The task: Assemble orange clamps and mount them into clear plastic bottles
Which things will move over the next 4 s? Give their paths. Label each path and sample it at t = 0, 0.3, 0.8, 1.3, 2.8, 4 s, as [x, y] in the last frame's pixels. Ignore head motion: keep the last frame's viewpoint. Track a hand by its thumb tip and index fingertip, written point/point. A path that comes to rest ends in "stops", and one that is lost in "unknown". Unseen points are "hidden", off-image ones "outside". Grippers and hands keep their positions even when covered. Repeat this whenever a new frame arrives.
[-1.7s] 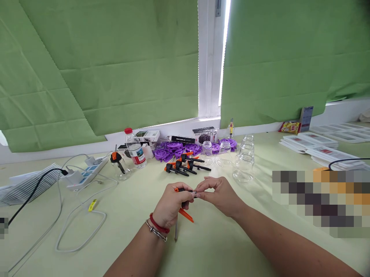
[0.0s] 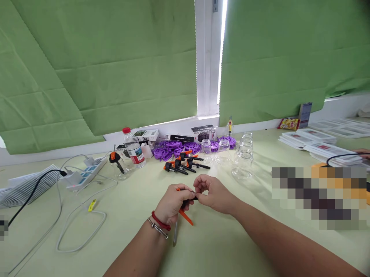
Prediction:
right hand: [198, 196]/[195, 189] [200, 197]/[196, 189] [198, 197]/[194, 190] [199, 194]/[196, 190] [193, 189]/[193, 192] [196, 194]/[198, 189]

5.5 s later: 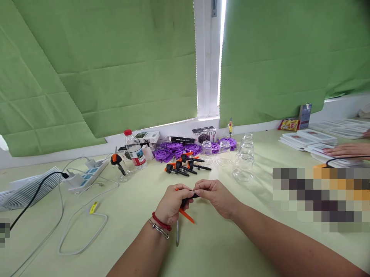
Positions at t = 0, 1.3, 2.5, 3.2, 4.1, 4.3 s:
black and orange clamp with metal rod: [184, 202] [185, 202] [185, 203] [184, 194] stops
right hand: [195, 191]/[195, 194] [195, 191]/[195, 190] [198, 194]/[196, 193] [202, 192]/[198, 193] stops

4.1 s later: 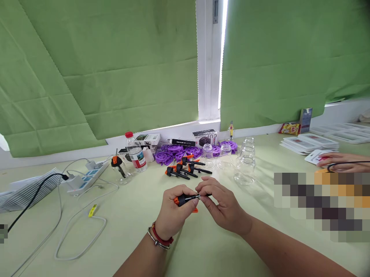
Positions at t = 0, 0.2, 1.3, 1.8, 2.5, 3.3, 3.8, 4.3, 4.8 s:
black and orange clamp with metal rod: [186, 199] [186, 199] [184, 197] [184, 196] [182, 199] [178, 194] [180, 193] [179, 186] [180, 188]
left hand: [198, 200]/[198, 200] [197, 199]/[197, 199] [196, 197]/[196, 196] [196, 197]/[195, 196] [186, 190]/[185, 190] [171, 182]/[172, 186] [179, 191]/[177, 185] [176, 176]/[180, 179] [187, 189]/[180, 179]
right hand: [205, 199]/[201, 200] [204, 198]/[199, 198] [203, 195]/[198, 194] [202, 193]/[203, 196] [200, 194]/[197, 187] [201, 191]/[199, 187] [203, 190]/[202, 186] [203, 189]/[205, 185] [202, 193]/[204, 190]

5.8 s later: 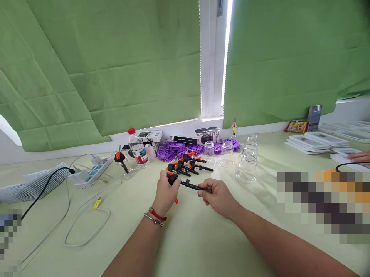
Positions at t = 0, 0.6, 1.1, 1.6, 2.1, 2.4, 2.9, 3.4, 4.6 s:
black and orange clamp with metal rod: [179, 182] [181, 186] [183, 185] [182, 187] [183, 188] [184, 189] [183, 186] [181, 183] [184, 183]
left hand: [179, 178]/[174, 176] [177, 182]/[184, 180] unknown
right hand: [198, 194]/[199, 190] [196, 197]/[196, 197] [199, 193]/[199, 192] [198, 194]/[199, 195] [199, 194]/[201, 200] [199, 196]/[201, 197] [199, 194]/[200, 192] [200, 191]/[200, 189] [202, 194]/[195, 192]

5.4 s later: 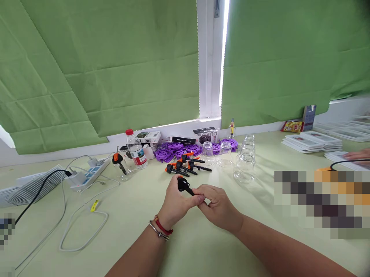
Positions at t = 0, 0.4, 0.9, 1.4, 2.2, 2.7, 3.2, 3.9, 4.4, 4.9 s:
black and orange clamp with metal rod: [184, 185] [183, 188] [189, 207] [189, 208] [190, 212] stops
left hand: [202, 196]/[187, 179] [198, 197]/[188, 178] [188, 187]/[200, 199] [191, 190]/[199, 201] [197, 197]/[201, 206] stops
right hand: [200, 198]/[192, 197] [202, 189]/[198, 187] [201, 191]/[200, 190] [199, 196]/[196, 197] [197, 204]/[197, 204] [197, 207]/[197, 203] [197, 208]/[196, 202] [196, 209]/[196, 205] [196, 210]/[197, 206] [195, 211]/[198, 205]

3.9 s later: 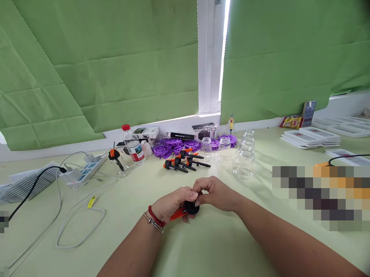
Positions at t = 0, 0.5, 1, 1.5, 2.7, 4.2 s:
black and orange clamp with metal rod: [190, 208] [189, 207] [189, 208] [189, 207] [188, 205] [187, 180]
left hand: [197, 195]/[202, 202] [197, 194]/[201, 202] [197, 195]/[201, 203] [195, 193]/[200, 199] [193, 190]/[198, 199] [201, 200]/[183, 165]
right hand: [195, 205]/[194, 201] [194, 206]/[195, 202] [193, 207]/[197, 201] [197, 210]/[198, 201] [197, 207]/[200, 200] [194, 188]/[189, 193]

